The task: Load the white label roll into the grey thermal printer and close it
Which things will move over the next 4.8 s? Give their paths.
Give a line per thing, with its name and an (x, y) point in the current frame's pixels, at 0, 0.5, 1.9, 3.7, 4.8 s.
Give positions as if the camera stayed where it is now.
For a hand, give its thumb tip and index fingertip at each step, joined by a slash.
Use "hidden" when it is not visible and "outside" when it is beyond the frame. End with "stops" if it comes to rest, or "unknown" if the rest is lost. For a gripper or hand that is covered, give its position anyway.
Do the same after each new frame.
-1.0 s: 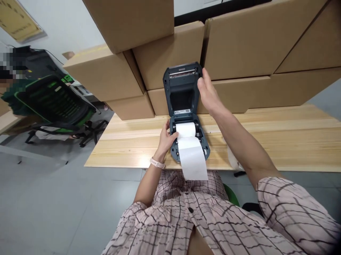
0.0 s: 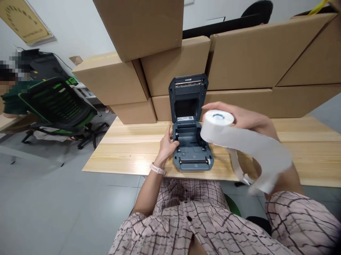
grey thermal printer: (189, 125) (188, 124) (189, 123) (191, 130) (191, 143)
small white paper roll with black core: (233, 147) (233, 147) (189, 144) stops
left hand: (177, 143)/(171, 123) (177, 143)/(174, 125) (178, 143)/(177, 128) (189, 166)/(168, 146) (188, 173)/(191, 182)
right hand: (217, 135)/(200, 110) (207, 132)/(206, 118) (189, 158)/(180, 145) (224, 96)/(205, 90) (205, 153)/(195, 146)

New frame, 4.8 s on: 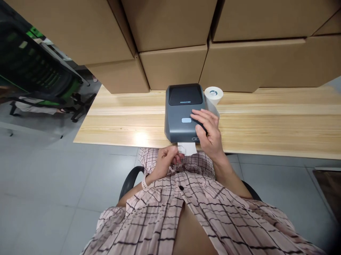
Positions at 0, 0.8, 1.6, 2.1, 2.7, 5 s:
grey thermal printer: (185, 115) (184, 115) (186, 95) stops
large white label roll: (213, 98) (213, 98) (213, 98) (213, 98) (213, 98) (182, 110)
small white paper roll with black core: (184, 117) (184, 117) (184, 117) (184, 115) (184, 116) (234, 113)
left hand: (178, 145)/(181, 154) (190, 146)/(184, 157) (188, 147)/(186, 155) (186, 148)/(184, 157) (172, 115)/(168, 93) (170, 116)/(169, 96)
right hand: (199, 126)/(189, 117) (184, 140)/(182, 120) outside (179, 110)/(178, 114) (179, 117)/(177, 117) (178, 117)/(173, 106)

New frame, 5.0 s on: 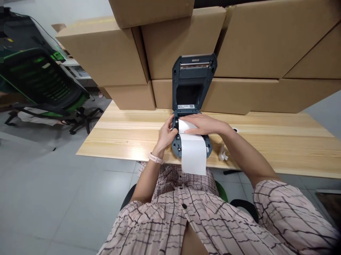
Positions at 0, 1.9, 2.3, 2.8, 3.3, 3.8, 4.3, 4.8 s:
grey thermal printer: (191, 112) (193, 130) (192, 129) (193, 129) (192, 131) (192, 128) (193, 130) (196, 123)
right hand: (184, 133)/(179, 123) (217, 137)/(200, 126) (206, 142)/(210, 126) (207, 144)/(212, 125) (207, 143)/(215, 125) (191, 146)/(190, 139) (209, 154)/(211, 136) (228, 134)/(221, 110)

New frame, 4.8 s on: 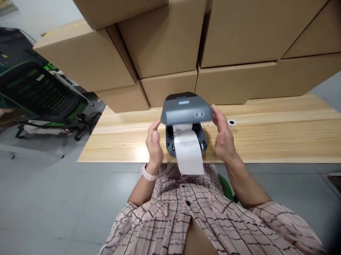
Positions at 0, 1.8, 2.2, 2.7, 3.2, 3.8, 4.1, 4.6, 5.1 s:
grey thermal printer: (185, 122) (183, 110) (182, 109) (182, 108) (182, 108) (181, 109) (181, 108) (181, 108) hidden
large white label roll: (183, 128) (219, 111) (207, 115) stops
small white paper roll with black core: (231, 125) (231, 125) (231, 125) (229, 126) (183, 129) stops
left hand: (157, 131)/(161, 119) (170, 130)/(171, 115) stops
right hand: (218, 130)/(211, 104) (215, 114)/(212, 91) (206, 119)/(203, 102) (230, 130)/(224, 124) (183, 133)/(175, 127) (184, 154)/(176, 138) (189, 162)/(176, 141) (186, 154)/(175, 147) (187, 155)/(174, 149)

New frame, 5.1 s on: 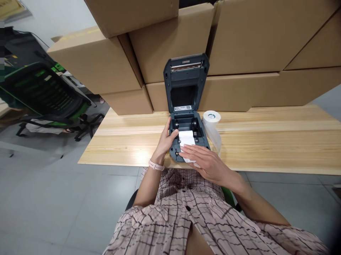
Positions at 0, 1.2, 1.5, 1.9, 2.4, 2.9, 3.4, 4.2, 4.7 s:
grey thermal printer: hidden (185, 112) (185, 112) (185, 112) (185, 112) (185, 112) (187, 115) (187, 133) (188, 134)
right hand: (190, 161)/(178, 154) (190, 163)/(177, 156) (190, 163)/(177, 156) (191, 162)/(178, 155) (189, 162)/(178, 155) (188, 171)/(177, 159) (220, 47)/(197, 54) (200, 141)/(188, 133) (201, 141)/(189, 133)

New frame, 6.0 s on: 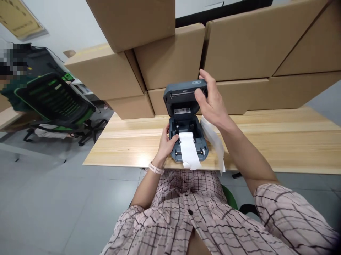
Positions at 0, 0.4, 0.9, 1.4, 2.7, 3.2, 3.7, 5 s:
large white label roll: (207, 123) (207, 123) (207, 123) (207, 123) (195, 119) (184, 130) stops
small white paper roll with black core: (186, 136) (186, 136) (186, 136) (242, 140) (231, 136) stops
right hand: (198, 93)/(197, 70) (189, 78)/(194, 59) (183, 135)/(182, 136) (250, 141)/(245, 125) (198, 127)/(190, 115) (182, 138)/(178, 129) (184, 165)/(177, 151) (181, 169)/(178, 153)

